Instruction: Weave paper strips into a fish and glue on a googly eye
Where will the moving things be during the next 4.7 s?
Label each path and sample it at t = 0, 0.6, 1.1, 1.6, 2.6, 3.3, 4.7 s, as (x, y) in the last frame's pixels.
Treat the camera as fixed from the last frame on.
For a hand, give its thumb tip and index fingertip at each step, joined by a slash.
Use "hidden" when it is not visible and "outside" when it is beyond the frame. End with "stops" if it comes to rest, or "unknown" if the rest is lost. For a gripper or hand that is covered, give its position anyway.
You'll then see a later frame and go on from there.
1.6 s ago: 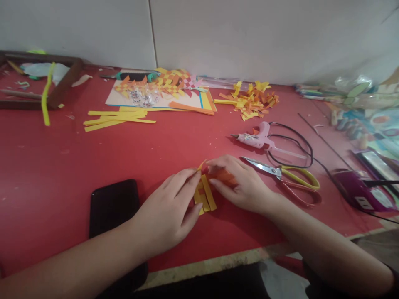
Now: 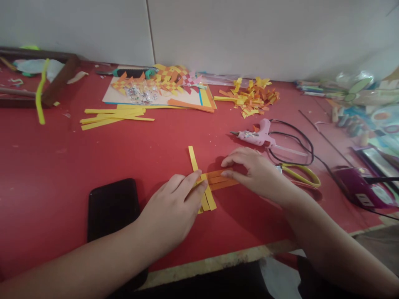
left hand: (197, 202)/(204, 187) (198, 202)/(204, 183) (200, 202)/(201, 186) (196, 199)/(199, 193) (202, 202)/(201, 181) (195, 198)/(200, 182) (205, 204)/(201, 192)
right hand: (224, 170)/(224, 168) (224, 169)/(227, 168) (212, 181)/(213, 169) (218, 182)/(206, 155) (273, 140)/(277, 130) (214, 183)/(203, 182) (213, 180)/(206, 179)

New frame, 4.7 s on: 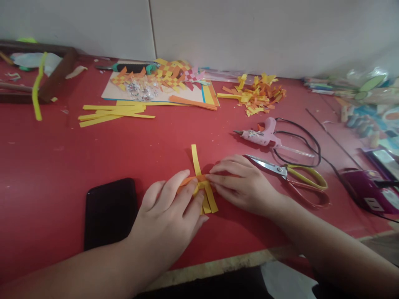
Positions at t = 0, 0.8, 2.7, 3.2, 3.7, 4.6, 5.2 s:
pink hot glue gun: (261, 135) (261, 135) (281, 126) hidden hidden (235, 163) (222, 163)
left hand: (206, 207)/(201, 194) (205, 210)/(207, 191) (203, 216)/(201, 197) stops
right hand: (214, 181)/(207, 180) (215, 183)/(207, 183) (268, 133)/(266, 128) unknown

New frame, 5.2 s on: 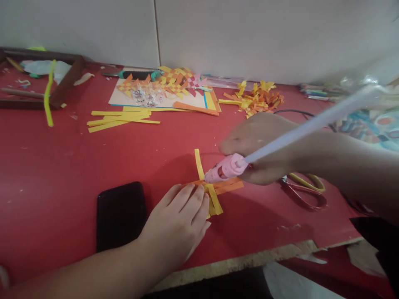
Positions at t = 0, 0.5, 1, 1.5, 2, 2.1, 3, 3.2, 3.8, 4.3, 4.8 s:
pink hot glue gun: (227, 168) (250, 143) stops
left hand: (209, 218)/(209, 196) (208, 218)/(207, 197) (209, 217)/(209, 196) (210, 217)/(208, 197) (209, 217)/(209, 196) (209, 217)/(209, 196) (206, 214)/(205, 193) (204, 213)/(203, 193) (201, 214)/(205, 187) (213, 221)/(208, 188) (220, 232)/(207, 191)
right hand: (236, 161)/(249, 157) (268, 137)/(247, 135) (202, 163)/(188, 146) (203, 159)/(196, 155) (202, 167)/(193, 143) (203, 172)/(194, 152) (219, 193)/(202, 193) (218, 196)/(205, 196) (218, 207)/(211, 206) (214, 220)/(213, 211) (215, 222)/(212, 211)

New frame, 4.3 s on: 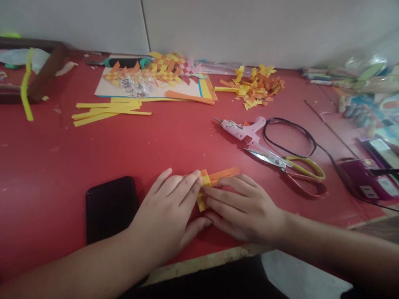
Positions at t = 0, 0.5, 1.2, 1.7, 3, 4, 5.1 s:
yellow and orange woven paper strips: (203, 185) (205, 185) (206, 187) (208, 185) (205, 187) (203, 183) (198, 179)
left hand: (208, 213)/(203, 180) (215, 224)/(202, 183) (222, 242)/(202, 184) (219, 236)/(204, 181) (201, 201)/(198, 186) (191, 181)/(195, 179) (188, 182)/(190, 155)
right hand: (209, 212)/(208, 203) (211, 214)/(207, 203) (213, 177)/(203, 170) (225, 153)/(220, 148) (216, 190)/(216, 180) (218, 173)/(204, 160) (208, 179)/(200, 178)

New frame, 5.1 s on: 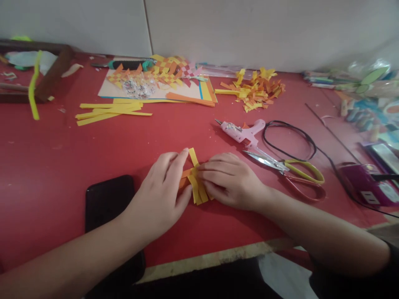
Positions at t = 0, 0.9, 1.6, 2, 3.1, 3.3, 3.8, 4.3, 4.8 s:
yellow and orange woven paper strips: (196, 179) (195, 180) (195, 178) (195, 179) (196, 178) (196, 177) (198, 178) (205, 178) (204, 181)
left hand: (186, 182)/(188, 155) (188, 186)/(191, 171) (187, 192)/(191, 172) (187, 191)/(190, 173) (190, 194)/(192, 175) (189, 194)/(193, 176) (191, 194)/(194, 176) (204, 214)/(198, 183) (205, 214)/(198, 190)
right hand: (206, 180)/(198, 179) (205, 183)/(198, 181) (204, 183)/(195, 178) (204, 183)/(196, 177) (206, 180)/(199, 175) (208, 179)/(199, 175) (214, 169)/(216, 166) (211, 165)/(213, 146) (214, 183)/(205, 183)

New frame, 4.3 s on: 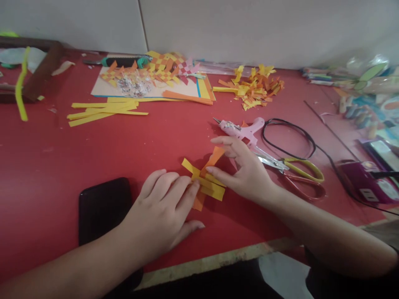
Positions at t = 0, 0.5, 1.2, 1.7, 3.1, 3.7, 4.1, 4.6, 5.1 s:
left hand: (203, 216)/(197, 184) (204, 216)/(197, 192) (193, 203)/(196, 185) (194, 203)/(195, 187) (201, 215)/(198, 202) (196, 211)/(196, 204) (197, 209)/(204, 193) (203, 215)/(190, 186) (200, 208)/(195, 186)
right hand: (210, 166)/(211, 146) (213, 184)/(203, 184) (210, 194)/(205, 195) (204, 192)/(204, 193) (229, 190)/(209, 190) (229, 189)/(207, 186) (226, 190)/(205, 193) (199, 197)/(200, 185) (201, 185)/(200, 181)

